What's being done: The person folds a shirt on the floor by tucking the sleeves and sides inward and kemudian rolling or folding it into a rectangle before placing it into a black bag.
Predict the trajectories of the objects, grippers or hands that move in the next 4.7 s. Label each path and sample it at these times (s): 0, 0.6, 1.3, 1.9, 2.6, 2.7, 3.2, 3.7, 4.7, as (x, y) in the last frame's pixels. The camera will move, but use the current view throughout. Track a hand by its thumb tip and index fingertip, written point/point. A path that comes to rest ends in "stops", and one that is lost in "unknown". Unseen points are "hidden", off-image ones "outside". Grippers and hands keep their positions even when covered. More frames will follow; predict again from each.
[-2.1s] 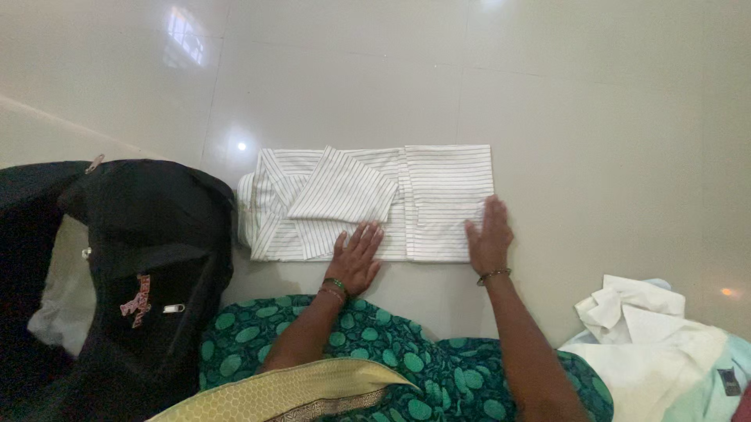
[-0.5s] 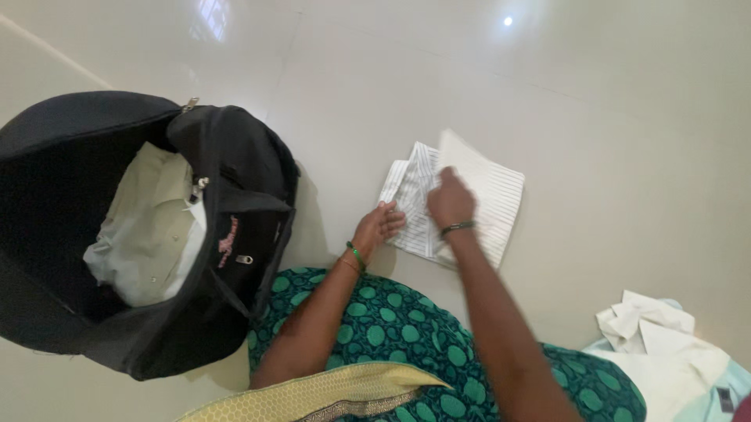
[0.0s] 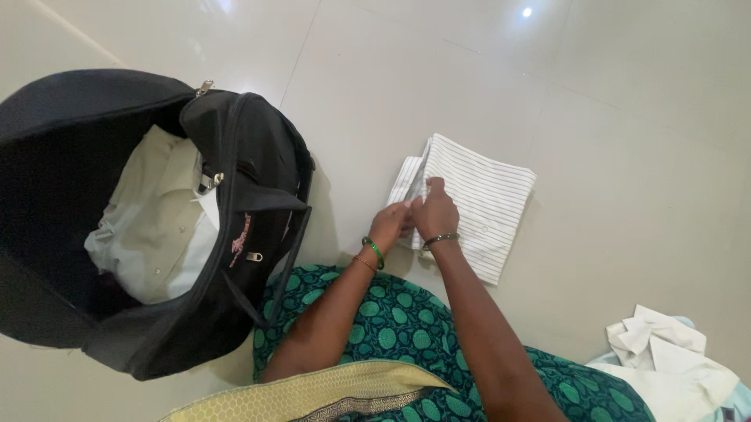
white striped collared shirt: (465, 207) (467, 210) (464, 212) (471, 216) (471, 218) (471, 218) (471, 218) (472, 221) (457, 260)
left hand: (407, 204)/(414, 207) (429, 227)/(430, 197) (436, 238)/(430, 200) (454, 238)/(457, 207) (447, 235)/(452, 202) (445, 234)/(450, 202) (444, 239)/(450, 206) (409, 193)/(419, 190) (411, 186)/(421, 175)
right hand: (416, 198)/(431, 184) (463, 209)/(470, 192) (544, 189)/(549, 183) (544, 166)/(536, 191) (520, 235)/(542, 216) (535, 236)/(558, 221) (504, 239)/(531, 224) (504, 240)/(506, 240) (452, 324)/(443, 306)

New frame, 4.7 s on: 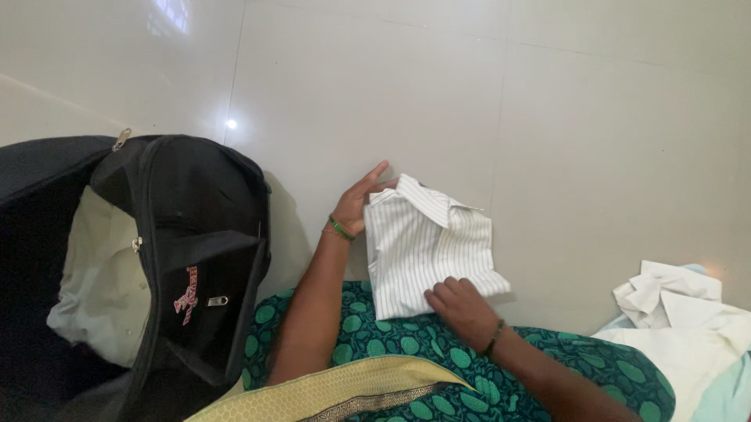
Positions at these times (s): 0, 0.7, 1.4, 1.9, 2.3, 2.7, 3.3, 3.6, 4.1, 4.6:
white striped collared shirt: (431, 247) (464, 216) (451, 217) (449, 215) (444, 219) (451, 220) (449, 223) (445, 221) stops
left hand: (375, 179)/(386, 164) (426, 160)/(436, 102) (384, 212)/(378, 199) (402, 226)/(391, 223) (390, 227)/(383, 225) (394, 231)/(384, 219) (464, 300)/(477, 277) (459, 299)/(471, 276) (467, 297)/(481, 278) (439, 244)/(441, 235)
right hand: (440, 311)/(428, 294) (477, 298)/(465, 275) (500, 238)/(498, 233) (498, 238)/(504, 233) (494, 236)/(497, 234) (498, 226)/(495, 240) (504, 175)/(504, 184) (499, 164)/(501, 158) (486, 152)/(486, 150) (468, 191)/(476, 170)

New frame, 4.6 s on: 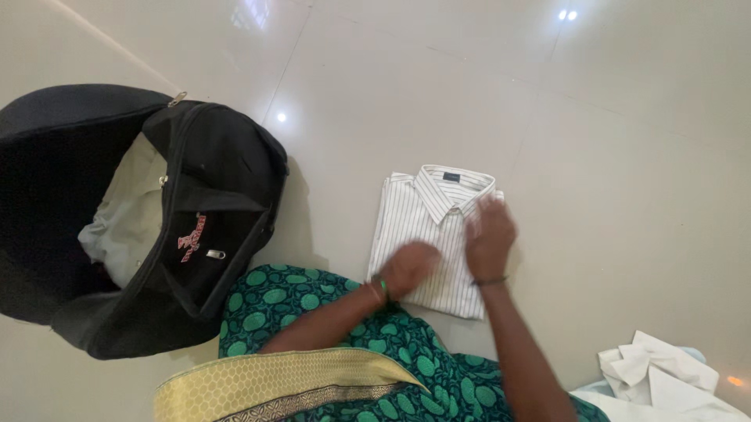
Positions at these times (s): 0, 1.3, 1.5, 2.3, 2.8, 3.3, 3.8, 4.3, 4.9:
left hand: (429, 265)/(434, 257) (387, 173)/(387, 166) (397, 225)/(406, 202) (407, 307)/(430, 277) (397, 319)/(419, 299) (394, 312)/(407, 297) (388, 305)/(406, 287) (386, 319)/(414, 298) (384, 324)/(408, 297)
right hand: (468, 221)/(479, 202) (372, 283)/(369, 254) (380, 282)/(380, 256) (491, 307)/(516, 280) (472, 320)/(495, 296) (454, 326)/(470, 289) (452, 322)/(467, 285) (458, 337)/(453, 294) (454, 350)/(451, 302)

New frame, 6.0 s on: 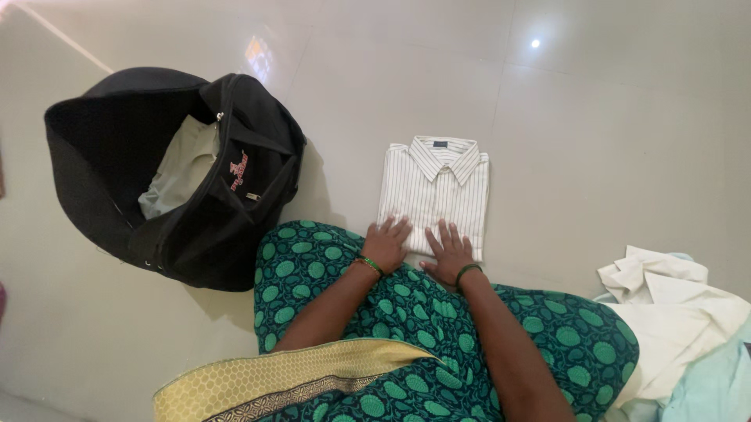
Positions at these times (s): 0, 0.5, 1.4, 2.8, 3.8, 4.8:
left hand: (408, 249)/(409, 224) (443, 232)/(443, 207) (414, 192)/(403, 166) (438, 243)/(451, 227) (435, 239)/(448, 224) (412, 194)/(405, 170)
right hand: (421, 264)/(427, 229) (420, 266)/(435, 228) (417, 266)/(428, 225) (453, 191)/(463, 182) (449, 203)/(468, 183) (433, 205)/(450, 182)

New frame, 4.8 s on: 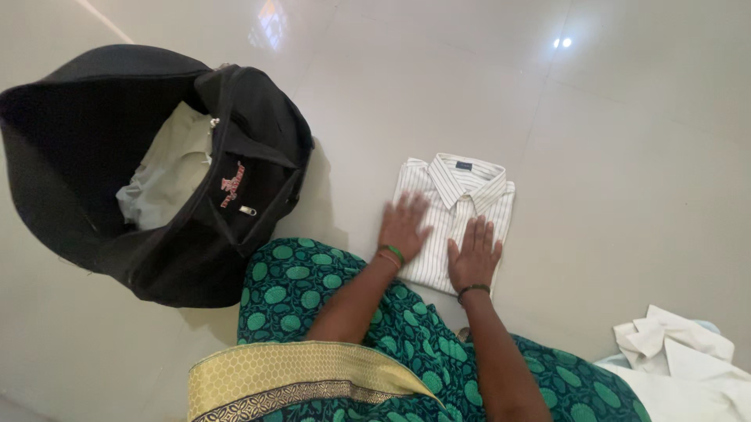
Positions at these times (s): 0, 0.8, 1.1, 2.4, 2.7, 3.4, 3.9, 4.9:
white striped collared shirt: (453, 226) (453, 226) (453, 226) (456, 231) (455, 232) (433, 229) (416, 223) (220, 153)
left hand: (430, 228)/(426, 199) (422, 196)/(416, 166) (437, 237)/(431, 205) (409, 219)/(398, 217) (416, 228)/(403, 188) (425, 227)/(432, 243) (416, 222)/(403, 240) (215, 150)/(214, 149)
right hand: (451, 242)/(474, 220) (451, 246)/(476, 223) (452, 247)/(476, 225) (489, 244)/(501, 244) (493, 242)/(494, 242) (425, 256)/(433, 220) (420, 281)/(424, 258) (254, 208)/(285, 214)

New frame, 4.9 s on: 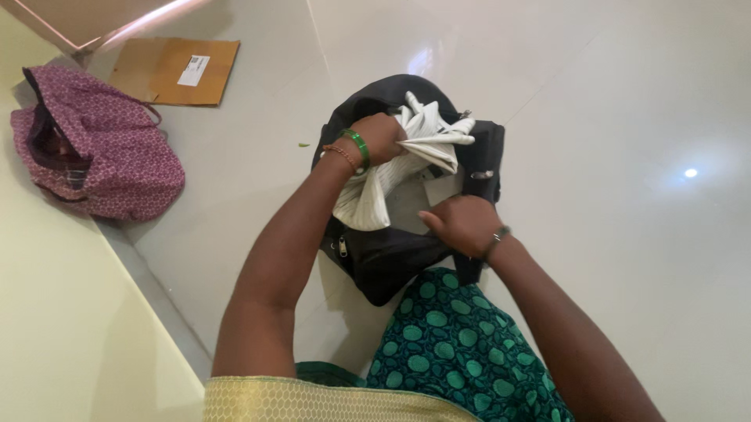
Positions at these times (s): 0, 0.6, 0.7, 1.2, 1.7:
white striped collared shirt: (405, 155) (424, 163) (419, 167) (420, 167) (412, 189)
left hand: (404, 151)/(400, 149) (400, 163)/(403, 163) (392, 169)/(396, 169) (397, 177)/(398, 181) (399, 170)/(388, 153)
right hand: (422, 217)/(442, 233) (434, 221)/(447, 235) (433, 222)/(443, 235) (435, 230)/(439, 236) (444, 241)/(447, 241)

